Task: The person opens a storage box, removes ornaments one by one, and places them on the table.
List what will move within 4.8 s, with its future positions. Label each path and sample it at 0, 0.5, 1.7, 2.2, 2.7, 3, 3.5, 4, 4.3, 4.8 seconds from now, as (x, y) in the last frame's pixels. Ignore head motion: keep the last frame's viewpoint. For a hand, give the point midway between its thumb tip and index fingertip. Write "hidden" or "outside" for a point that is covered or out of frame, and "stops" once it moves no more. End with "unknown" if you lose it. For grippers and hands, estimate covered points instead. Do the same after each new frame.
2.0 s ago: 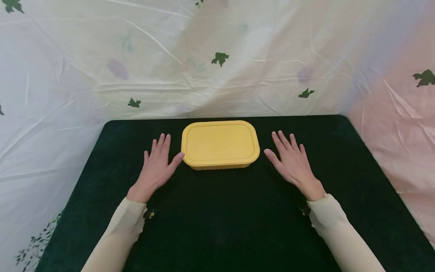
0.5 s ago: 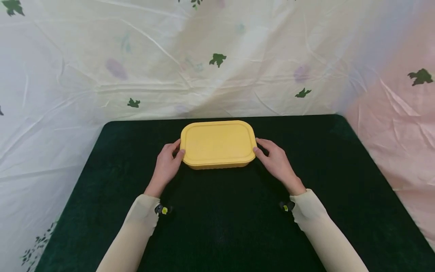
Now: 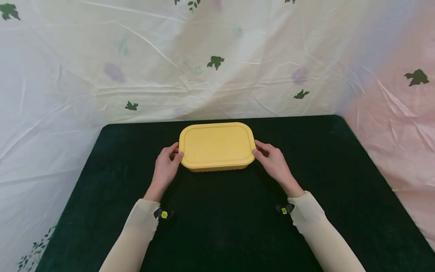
yellow box lid: (217, 144) (217, 144) (219, 141) (233, 140) (252, 140) (265, 141) (285, 142) (299, 144) (302, 147) (308, 151)
left hand: (181, 146) (181, 146) (178, 142) (191, 141) (212, 142) (226, 142) (246, 143) (261, 145) (266, 147) (274, 152)
right hand: (254, 145) (254, 145) (259, 141) (274, 142) (294, 141) (306, 143) (327, 146) (339, 149) (341, 152) (346, 153)

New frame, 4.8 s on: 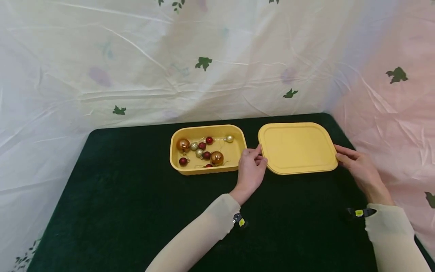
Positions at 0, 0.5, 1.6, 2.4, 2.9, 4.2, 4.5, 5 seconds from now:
yellow box lid: (298, 148) (299, 152) (298, 157) (295, 159) stops
left hand: (264, 151) (264, 153) (263, 159) (262, 161) (269, 165) (182, 151) (177, 149) (177, 150)
right hand: (334, 149) (338, 154) (336, 156) (334, 159) (335, 154) (276, 150) (257, 151) (228, 152)

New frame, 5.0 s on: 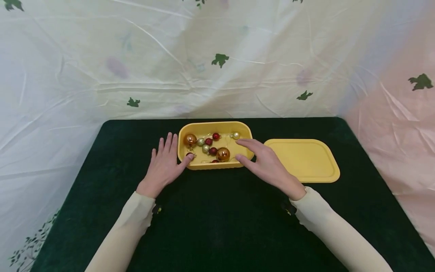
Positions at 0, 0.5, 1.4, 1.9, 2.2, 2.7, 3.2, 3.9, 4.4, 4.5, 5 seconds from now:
large copper ball ornament: (223, 154) (223, 154) (222, 154) (226, 149) (229, 149) (234, 158) (234, 173) (233, 179) (234, 180) stops
right hand: (236, 149) (222, 146) (220, 152) (226, 148) (230, 147) (236, 156) (236, 172) (235, 178) (235, 178) (235, 178) (242, 166)

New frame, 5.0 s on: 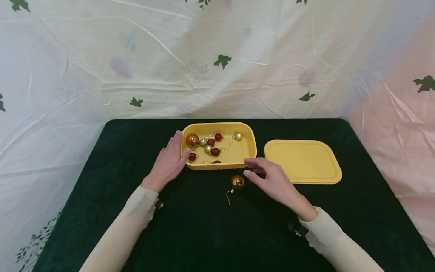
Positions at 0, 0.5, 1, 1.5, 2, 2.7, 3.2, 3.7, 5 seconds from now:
small dark red ball ornament: (215, 152) (215, 152) (215, 152) (215, 152) (214, 151) (217, 149) (225, 147) (235, 151) (254, 173)
right hand: (244, 167) (231, 149) (218, 146) (214, 147) (214, 151) (216, 147) (225, 147) (235, 150) (255, 172)

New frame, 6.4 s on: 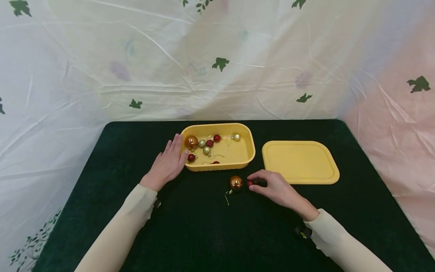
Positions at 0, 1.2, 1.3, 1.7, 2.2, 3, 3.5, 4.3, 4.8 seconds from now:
small shiny red ball ornament: (217, 138) (217, 138) (217, 138) (217, 138) (217, 138) (217, 138) (219, 141) (224, 138) (234, 141)
right hand: (249, 183) (251, 165) (250, 158) (245, 141) (230, 136) (215, 139) (217, 143) (222, 139) (232, 141)

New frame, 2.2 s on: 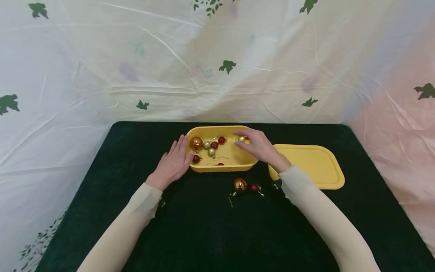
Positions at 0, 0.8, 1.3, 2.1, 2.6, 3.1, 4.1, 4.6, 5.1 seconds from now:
small shiny red ball ornament: (222, 140) (222, 140) (224, 143) (230, 140) (240, 143) (249, 149) (274, 164) (275, 174) (275, 182)
right hand: (235, 138) (220, 140) (222, 145) (227, 141) (238, 143) (248, 149) (273, 165) (273, 173) (273, 182)

